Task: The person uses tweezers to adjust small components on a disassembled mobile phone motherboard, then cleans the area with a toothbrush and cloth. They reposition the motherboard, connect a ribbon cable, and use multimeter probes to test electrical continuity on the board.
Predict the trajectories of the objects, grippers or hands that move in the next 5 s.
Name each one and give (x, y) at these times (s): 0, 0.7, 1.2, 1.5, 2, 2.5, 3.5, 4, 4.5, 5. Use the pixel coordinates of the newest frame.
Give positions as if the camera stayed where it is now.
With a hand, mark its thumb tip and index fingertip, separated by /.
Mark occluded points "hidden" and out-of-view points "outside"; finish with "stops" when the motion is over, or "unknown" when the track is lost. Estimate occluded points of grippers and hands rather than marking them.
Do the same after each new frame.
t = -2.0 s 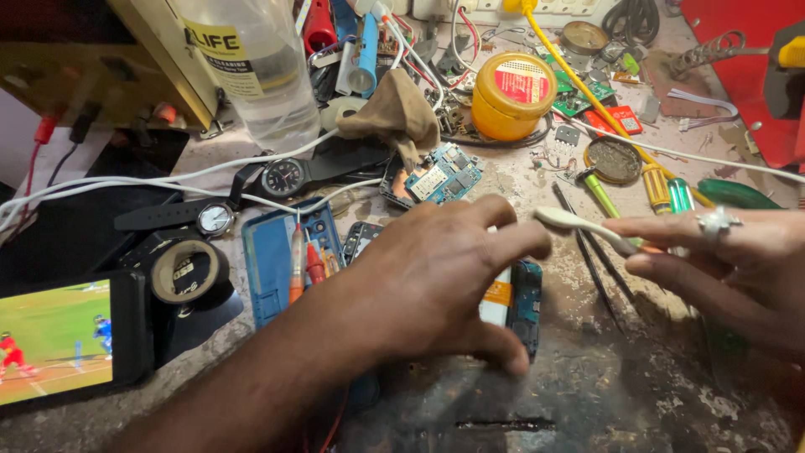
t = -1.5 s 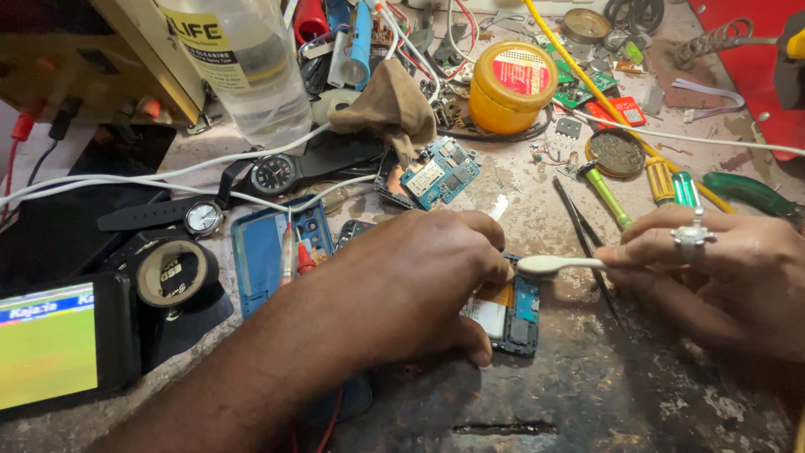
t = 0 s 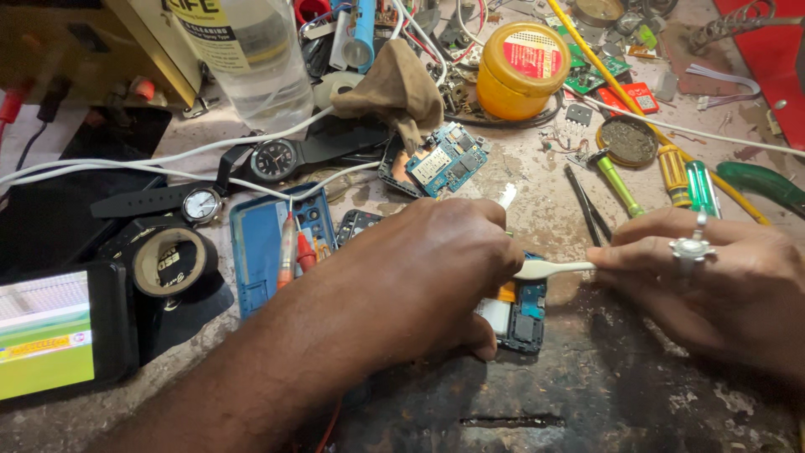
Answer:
white and orange toothbrush: (591, 266) (590, 264) (579, 251) (581, 244) (584, 237) (578, 263) (604, 251) (652, 192) (636, 218) (636, 218)
opened phone with exposed battery: (491, 308) (490, 306) (493, 305) (486, 301) (484, 298) (484, 302) (481, 306) stops
left hand: (478, 359)/(490, 293) (482, 359)/(505, 278) (491, 359)/(526, 290) (491, 357)/(516, 285) (493, 357)/(497, 292) (491, 357)/(493, 294) (487, 355)/(491, 297) (483, 363)/(483, 304) (474, 359)/(478, 301) (479, 356)/(488, 290)
right hand: (610, 285)/(595, 253) (609, 281)/(600, 258) (616, 277)/(608, 254) (608, 271)/(608, 245) (610, 273)/(605, 244) (609, 280)/(602, 250) (627, 263)/(625, 244) (653, 209)/(658, 183) (592, 288)/(559, 261) (550, 255)/(561, 232)

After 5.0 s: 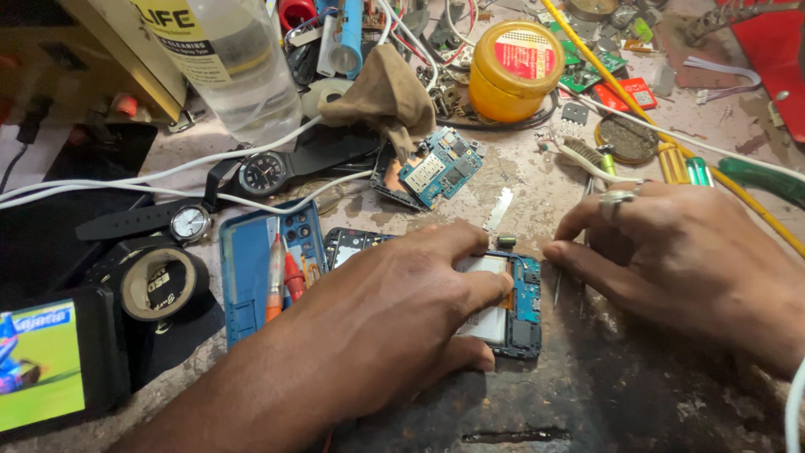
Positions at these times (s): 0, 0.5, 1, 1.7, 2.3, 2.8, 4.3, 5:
white and orange toothbrush: (626, 180) (626, 180) (626, 180) (626, 180) (626, 180) (626, 180) (626, 180) (645, 251)
opened phone with exposed battery: (478, 315) (480, 315) (473, 319) (472, 319) (467, 324) (461, 321) (480, 316) (494, 325)
left hand: (483, 370)/(491, 299) (485, 370)/(505, 296) (482, 373)/(500, 295) (477, 369)/(477, 295) (476, 375)/(484, 302) (473, 381)/(476, 308) (510, 388)/(500, 302) (531, 401)/(524, 302)
right hand: (554, 257)/(565, 232) (558, 274)/(554, 243) (527, 272)/(519, 251) (557, 290)/(520, 270) (561, 304)/(515, 280) (557, 325)/(509, 295) (698, 155)/(684, 131) (617, 248)/(619, 203)

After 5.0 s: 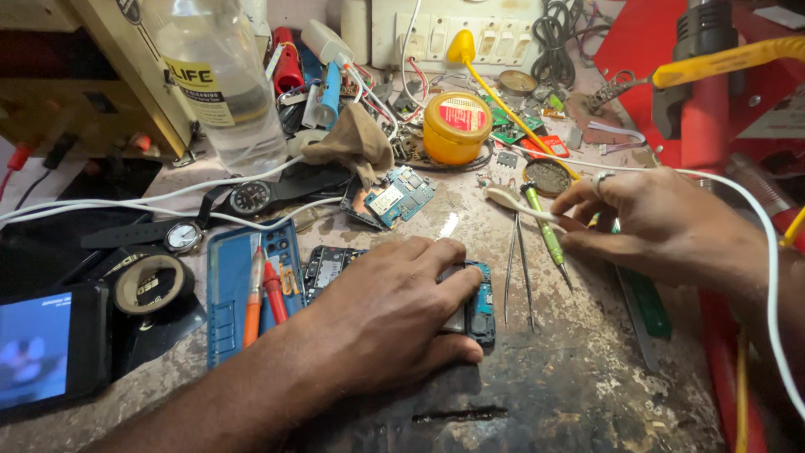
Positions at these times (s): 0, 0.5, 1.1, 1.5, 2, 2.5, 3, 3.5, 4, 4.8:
white and orange toothbrush: (560, 223) (556, 246) (529, 216) stops
opened phone with exposed battery: (450, 308) (405, 302) (405, 302) (405, 302) (405, 302) (405, 302) (405, 302) (486, 306) stops
blue phone motherboard: (399, 196) (399, 196) (399, 196) (399, 196) (399, 196) (399, 196) (399, 196) (399, 196) (407, 198) (452, 251)
pair of red and orange probes: (264, 292) (264, 292) (264, 292) (264, 292) (271, 327) (248, 312) (245, 298) (310, 346) (318, 346) (316, 370)
blue phone back cover: (252, 296) (252, 296) (252, 296) (252, 296) (240, 342) (244, 285) stops
left hand: (480, 361)/(472, 278) (426, 238)/(436, 181) (330, 140)/(337, 136) (293, 224)/(269, 212) (281, 319)/(260, 240) (280, 292)/(278, 208) (281, 232)/(315, 167) (346, 290)/(351, 264) (359, 262)/(353, 228) (411, 268)/(420, 198)
right hand: (550, 240)/(550, 206) (529, 236)/(537, 202) (515, 233)/(496, 222) (512, 234)/(517, 218) (508, 262)/(503, 242) (511, 275)/(504, 252) (464, 351)/(447, 271) (536, 357)/(509, 290) (375, 247)/(387, 168) (442, 305)/(441, 190)

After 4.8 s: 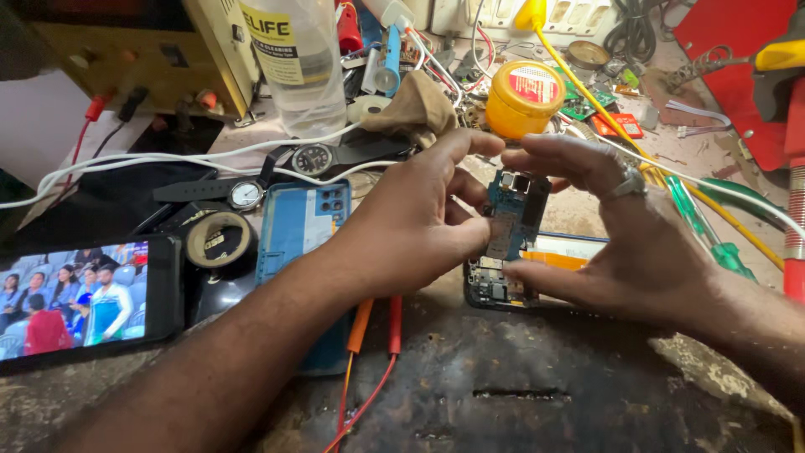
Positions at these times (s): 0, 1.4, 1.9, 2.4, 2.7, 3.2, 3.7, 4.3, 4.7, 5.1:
opened phone with exposed battery: (553, 267) (554, 279) (557, 281) (559, 278) (561, 276) (564, 279) stops
blue phone motherboard: (511, 223) (494, 258) (490, 262) (500, 264) (502, 261) (507, 265) (510, 267) (514, 270) stops
left hand: (486, 230)/(497, 158) (470, 249)/(490, 233) (486, 310)/(484, 264) (500, 301)/(495, 241) (496, 301)/(490, 242) (496, 306)/(495, 245) (509, 313)/(511, 241) (513, 328)/(510, 251) (510, 306)/(514, 244) (516, 277)/(517, 239)
right hand: (515, 272)/(533, 146) (558, 271)/(539, 263) (556, 281)/(538, 263) (555, 253)/(544, 232) (551, 248)/(541, 224) (544, 251)/(534, 222) stops

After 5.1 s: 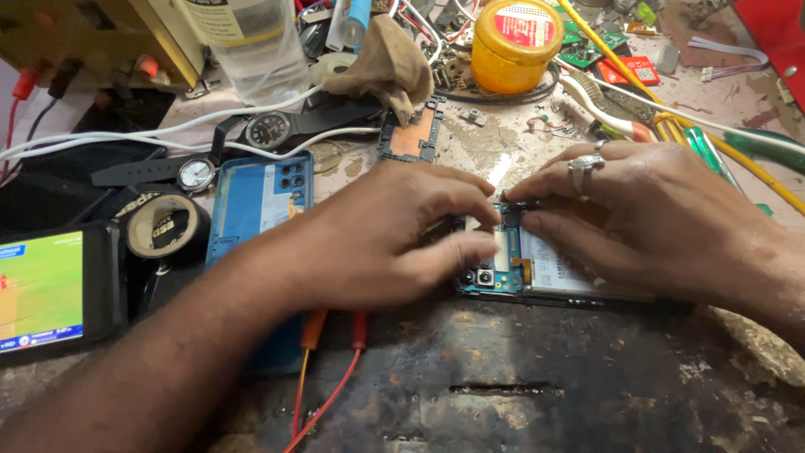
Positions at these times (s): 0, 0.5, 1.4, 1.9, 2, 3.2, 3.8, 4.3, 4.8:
opened phone with exposed battery: (553, 264) (550, 268) (546, 276) (556, 257) (555, 256) (545, 251) (529, 264) (556, 251) (565, 256)
left hand: (491, 261)/(495, 215) (453, 238)/(483, 200) (472, 249)/(476, 225) (442, 249)/(463, 244) (440, 247)/(464, 243) (458, 318)/(461, 241) (459, 309)/(464, 247) (483, 321)/(455, 236) (480, 322)/(470, 236)
right hand: (532, 226)/(517, 193) (539, 329)/(525, 290) (527, 319)/(508, 276) (561, 197)/(530, 179) (564, 198)/(530, 171) (522, 185)/(492, 188) (541, 226)/(492, 230) (631, 110)/(626, 92) (674, 189)/(665, 168)

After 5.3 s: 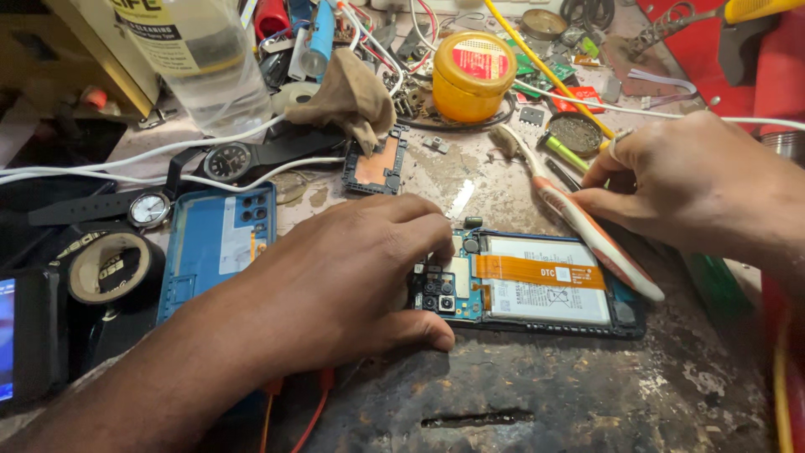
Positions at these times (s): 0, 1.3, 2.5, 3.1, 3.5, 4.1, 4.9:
metal tweezers: (569, 179) (585, 143) (557, 148) stops
left hand: (444, 353)/(432, 265) (448, 315)/(426, 269) (446, 255)/(441, 234) (447, 248)/(444, 237) (449, 238)/(443, 234) (449, 241)/(443, 240) (449, 241)/(443, 241)
right hand: (586, 205)/(594, 189) (513, 218)/(505, 196) (500, 223)/(491, 206) (499, 222)/(497, 208) (496, 224)/(494, 212) stops

